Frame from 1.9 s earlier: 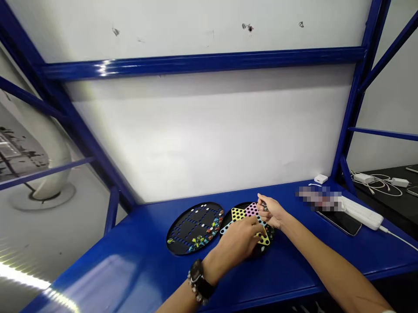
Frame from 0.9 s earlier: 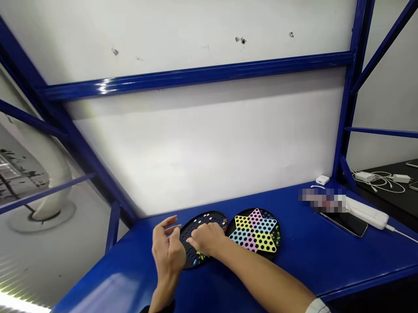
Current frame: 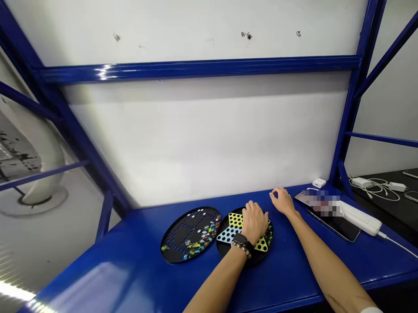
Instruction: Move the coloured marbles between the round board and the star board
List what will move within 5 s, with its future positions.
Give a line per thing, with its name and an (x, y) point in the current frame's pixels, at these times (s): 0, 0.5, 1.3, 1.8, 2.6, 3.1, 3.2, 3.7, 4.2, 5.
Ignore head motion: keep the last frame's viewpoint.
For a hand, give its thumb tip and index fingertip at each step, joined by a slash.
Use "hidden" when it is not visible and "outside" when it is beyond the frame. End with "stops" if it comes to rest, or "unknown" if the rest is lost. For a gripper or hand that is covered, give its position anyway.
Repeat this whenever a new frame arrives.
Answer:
left hand: (267, 210)/(258, 209) (268, 211)/(262, 211) (265, 213)/(264, 217) (264, 213)/(263, 214) (211, 212)/(208, 217) (259, 213)/(257, 207) (265, 213)/(262, 209) (268, 220)/(269, 212) (217, 207)/(213, 212) (147, 210)/(137, 215)
right hand: (273, 192)/(273, 195) (266, 196)/(267, 199) (263, 198)/(265, 204) (263, 199)/(265, 204) (263, 199)/(264, 205) (265, 197)/(264, 204) (265, 197)/(264, 203) (267, 194)/(265, 201) (268, 190)/(265, 200) (267, 196)/(266, 206)

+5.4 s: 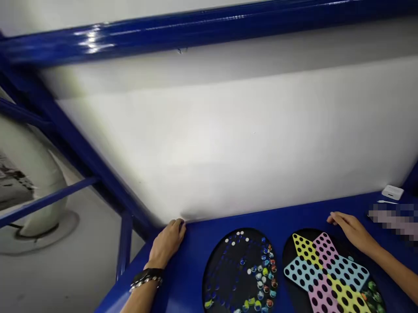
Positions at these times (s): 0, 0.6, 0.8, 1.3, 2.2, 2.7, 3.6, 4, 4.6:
left hand: (186, 225)/(186, 225) (263, 252)/(264, 247) (320, 251)/(320, 243) (358, 272)/(356, 273) (370, 281)/(358, 282) (326, 252)/(321, 270) (375, 288)/(364, 282) (364, 283)/(360, 289) (359, 275)/(358, 288)

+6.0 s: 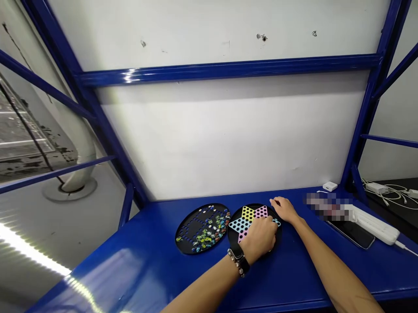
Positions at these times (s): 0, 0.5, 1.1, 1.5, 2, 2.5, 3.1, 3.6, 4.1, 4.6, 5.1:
green glass marble: hidden hidden hidden hidden hidden hidden hidden hidden (220, 218) (230, 231) (234, 240)
left hand: (274, 233)/(273, 234) (273, 235)/(272, 239) (212, 219)/(215, 221) (208, 219)/(204, 211) (212, 221)/(214, 214) (193, 212)/(192, 205) (192, 218)/(192, 211) (212, 228)/(212, 228) (219, 222)/(220, 220) (227, 230)/(232, 230) (205, 229)/(213, 222)

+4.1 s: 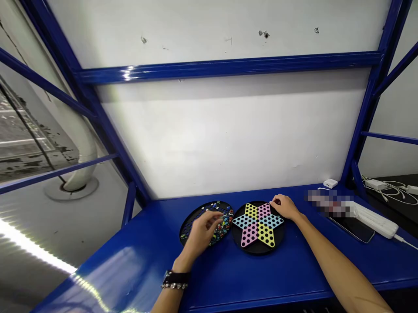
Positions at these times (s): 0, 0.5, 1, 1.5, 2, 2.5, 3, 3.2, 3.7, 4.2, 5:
green glass marble: (223, 216) (233, 228) (237, 237) (237, 237) (237, 237) (237, 237) (237, 237) hidden hidden hidden hidden
green glass marble: hidden hidden hidden hidden (211, 235) (235, 227) (239, 235) (239, 235) (239, 235) hidden hidden
left hand: (223, 219)/(223, 217) (231, 227)/(235, 226) (208, 226)/(216, 219) (209, 227)/(216, 226) (210, 233)/(212, 234) (234, 230)/(237, 224) (211, 226)/(217, 218) (218, 223)/(224, 217) (218, 222)/(220, 222) (227, 222)/(232, 220) (218, 221)/(220, 220)

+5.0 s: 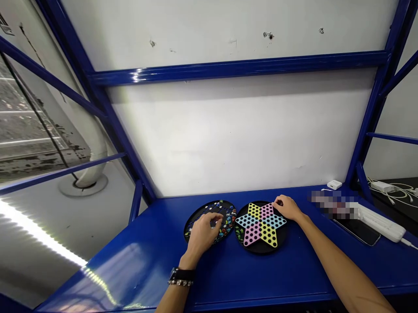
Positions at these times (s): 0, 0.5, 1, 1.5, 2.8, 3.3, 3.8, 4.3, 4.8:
left hand: (221, 220)/(223, 219) (202, 214)/(205, 214) (199, 215)/(201, 216) (197, 221)/(197, 220) unknown

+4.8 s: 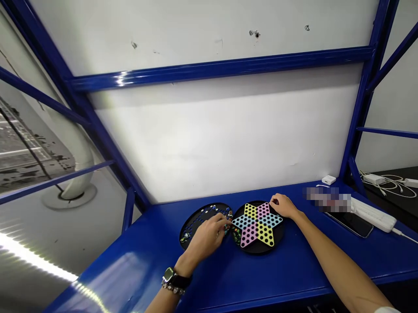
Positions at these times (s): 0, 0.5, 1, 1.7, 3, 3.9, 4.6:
left hand: (222, 227)/(232, 226) (229, 223)/(233, 221) (229, 223)/(231, 223) (234, 210)/(233, 211) (228, 212)/(230, 210) (218, 229)/(223, 225) (221, 228)/(224, 227)

